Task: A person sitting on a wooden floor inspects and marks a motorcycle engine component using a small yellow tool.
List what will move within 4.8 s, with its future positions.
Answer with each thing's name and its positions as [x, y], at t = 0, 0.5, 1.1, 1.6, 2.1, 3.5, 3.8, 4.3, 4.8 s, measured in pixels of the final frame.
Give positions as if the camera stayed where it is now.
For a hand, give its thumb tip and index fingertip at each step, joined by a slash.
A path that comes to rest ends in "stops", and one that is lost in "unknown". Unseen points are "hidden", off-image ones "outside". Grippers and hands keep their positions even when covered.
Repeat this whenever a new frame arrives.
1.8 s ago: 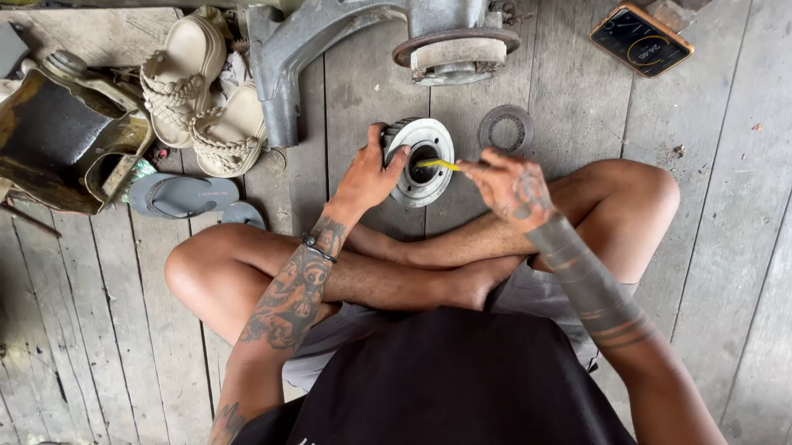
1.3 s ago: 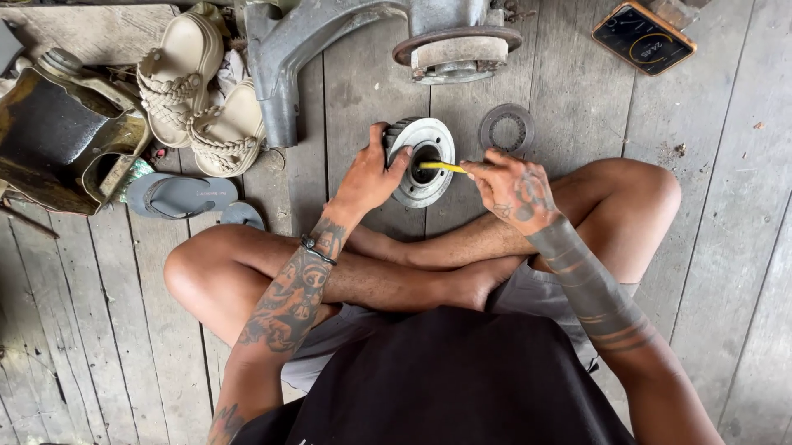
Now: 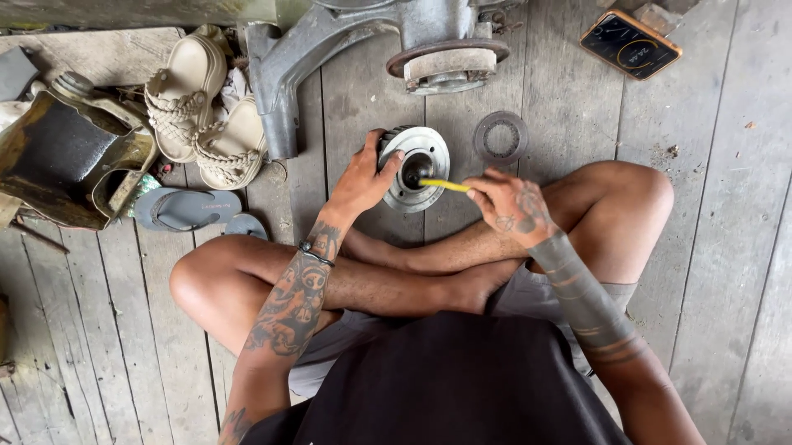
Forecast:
yellow toothbrush: [459, 187] [469, 159] [457, 173] [464, 178] [420, 138] [426, 153] [429, 162] [435, 178] [440, 180]
left hand: [397, 156]/[386, 138] [395, 152]/[387, 131] [385, 149]/[378, 134] [380, 146]/[376, 130] [379, 142]/[377, 123] [379, 140]/[381, 119] [379, 140]/[382, 121] stops
right hand: [474, 190]/[466, 188] [473, 163]/[474, 160] [462, 172]/[462, 171] [476, 186]/[463, 171] [443, 161]/[423, 134] [442, 180]/[425, 154] [450, 180]/[430, 158] [445, 211]/[430, 192] [461, 204]/[445, 180]

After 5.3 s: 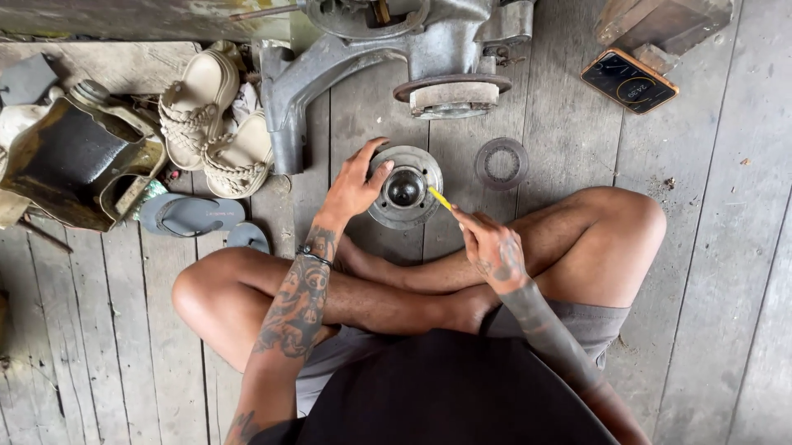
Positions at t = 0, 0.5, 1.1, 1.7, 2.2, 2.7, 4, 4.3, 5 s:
yellow toothbrush: [448, 205] [449, 199] [433, 170] [448, 199] [446, 206] [444, 178] [444, 177] [441, 213] [445, 189]
left hand: [388, 163]/[390, 140] [390, 164]/[394, 148] [391, 164]/[396, 145] [388, 163]/[395, 143] [388, 166]/[395, 145] [387, 162]/[390, 144] [383, 166]/[382, 146] [377, 177]/[373, 141] [392, 164]/[405, 157]
right hand: [468, 229]/[450, 208] [468, 211]/[450, 198] [455, 184]/[434, 170] [466, 211]/[448, 196] [461, 222]/[447, 205] [459, 194]/[444, 175] [455, 198]/[445, 175] [455, 239]/[442, 214] [463, 208]/[443, 188]

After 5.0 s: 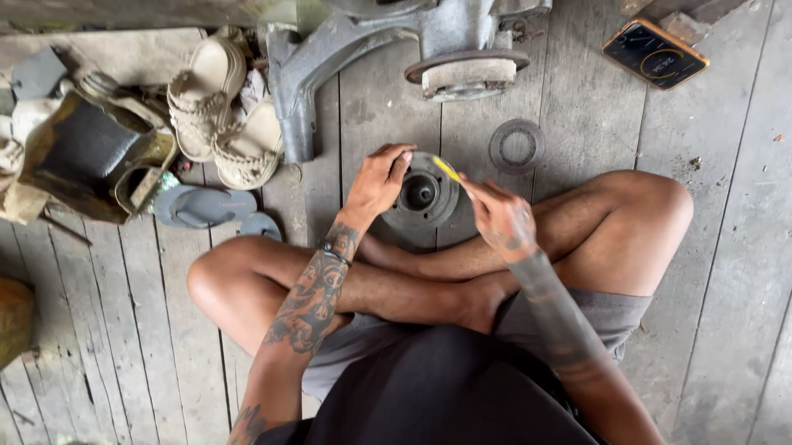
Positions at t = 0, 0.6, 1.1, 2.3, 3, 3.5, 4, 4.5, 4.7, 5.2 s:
round metal cylinder head: [420, 192] [419, 191] [417, 188] [415, 191] [414, 194] [414, 198] [414, 197] [417, 193] [405, 184] [410, 183]
yellow toothbrush: [458, 178] [442, 173] [463, 180] [456, 177] [464, 149] [441, 156] [439, 167] [432, 175] [452, 175] [421, 167]
left hand: [403, 153]/[416, 146] [398, 147]/[417, 148] [395, 140]/[421, 142] [401, 138]/[419, 155] [387, 137]/[423, 150] [393, 137]/[428, 154] [393, 139]/[426, 153] [401, 151]/[410, 152] [376, 145]/[389, 149] [375, 150]/[387, 150]
right hand: [477, 197]/[456, 177] [463, 189]/[449, 182] [489, 187]/[471, 185] [475, 184]/[458, 181] [463, 153]/[447, 161] [435, 164]/[426, 172] [436, 173]/[417, 176] [450, 189]/[432, 177] [464, 191]/[453, 175] [434, 187]/[422, 171]

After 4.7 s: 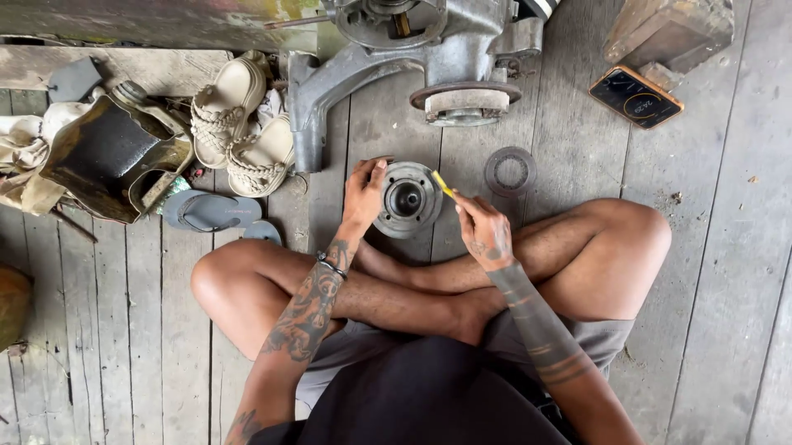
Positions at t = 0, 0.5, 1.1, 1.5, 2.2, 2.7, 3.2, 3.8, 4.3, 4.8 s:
yellow toothbrush: [450, 193] [422, 184] [427, 178] [421, 176] [424, 232] [432, 226] [446, 219] [444, 228] [424, 239] [467, 221]
left hand: [381, 162]/[392, 167] [379, 166]/[390, 167] [374, 167]/[387, 166] [371, 165]/[385, 165] [363, 166]/[375, 165] [368, 165]/[377, 168] [370, 167]/[379, 173] [373, 162]/[382, 176] [375, 160]/[383, 189] [377, 159]/[381, 190]
right hand: [461, 208]/[451, 192] [433, 203]/[422, 188] [442, 201]/[427, 185] [433, 195]/[422, 178] [433, 248]/[422, 232] [443, 246]/[432, 232] [459, 237]/[445, 222] [448, 236]/[442, 223] [427, 247]/[423, 244] [461, 222]/[451, 217]

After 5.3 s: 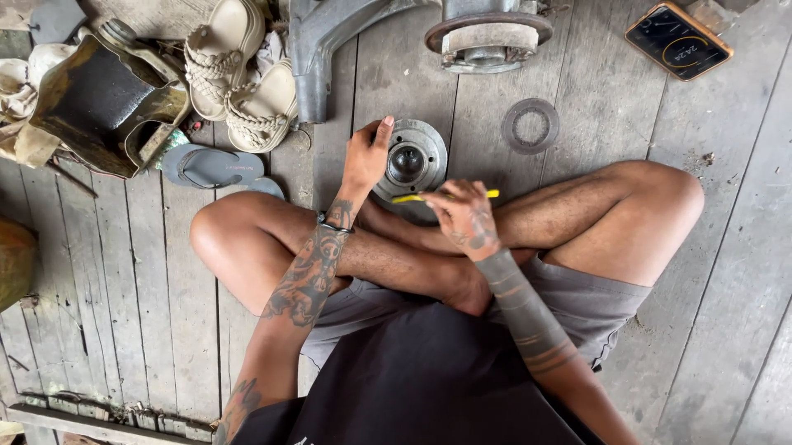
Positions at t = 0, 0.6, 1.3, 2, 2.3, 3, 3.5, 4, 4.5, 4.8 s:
yellow toothbrush: [443, 197] [469, 182] [482, 173] [480, 182] [476, 194] [456, 188] [458, 149] [472, 132] [465, 130] [443, 141]
left hand: [386, 118]/[395, 134] [380, 116]/[390, 140] [381, 118]/[391, 132] [379, 112]/[385, 148] [377, 114]/[381, 146] [385, 126]/[399, 124] [378, 128]/[388, 113] [382, 113]/[420, 121] [392, 104]/[429, 121] [390, 106]/[427, 121]
right hand: [431, 199]/[425, 201] [461, 186]/[451, 182] [471, 176]/[462, 175] [465, 184]/[459, 185] [461, 196]/[458, 198] [443, 190]/[441, 186] [450, 150]/[448, 147] [457, 136]/[451, 135] [446, 142]/[448, 143] [424, 154]/[427, 157]

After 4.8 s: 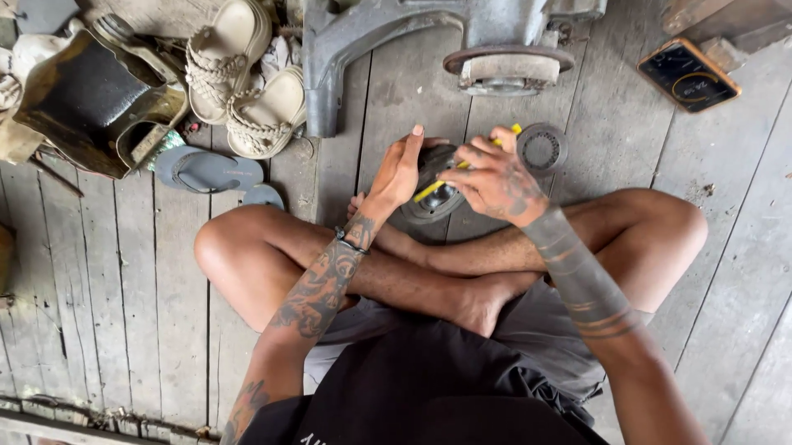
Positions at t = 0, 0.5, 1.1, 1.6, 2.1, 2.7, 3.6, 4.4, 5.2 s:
yellow toothbrush: [464, 164] [478, 157] [475, 170] [472, 178] [469, 178] [472, 186] [485, 188] [480, 191] [474, 203]
left hand: [413, 128]/[447, 142] [410, 131]/[447, 144] [398, 130]/[439, 139] [397, 129]/[425, 133] [397, 124]/[425, 131] [395, 125]/[423, 133] [403, 122]/[429, 134] stops
right hand: [445, 177]/[446, 178] [458, 167]/[454, 168] [467, 168]/[461, 164] [471, 179]/[468, 176] [472, 182]/[466, 177] [477, 192]/[471, 180] [485, 188]/[473, 180] [481, 196]/[477, 190] [476, 210]/[474, 207]

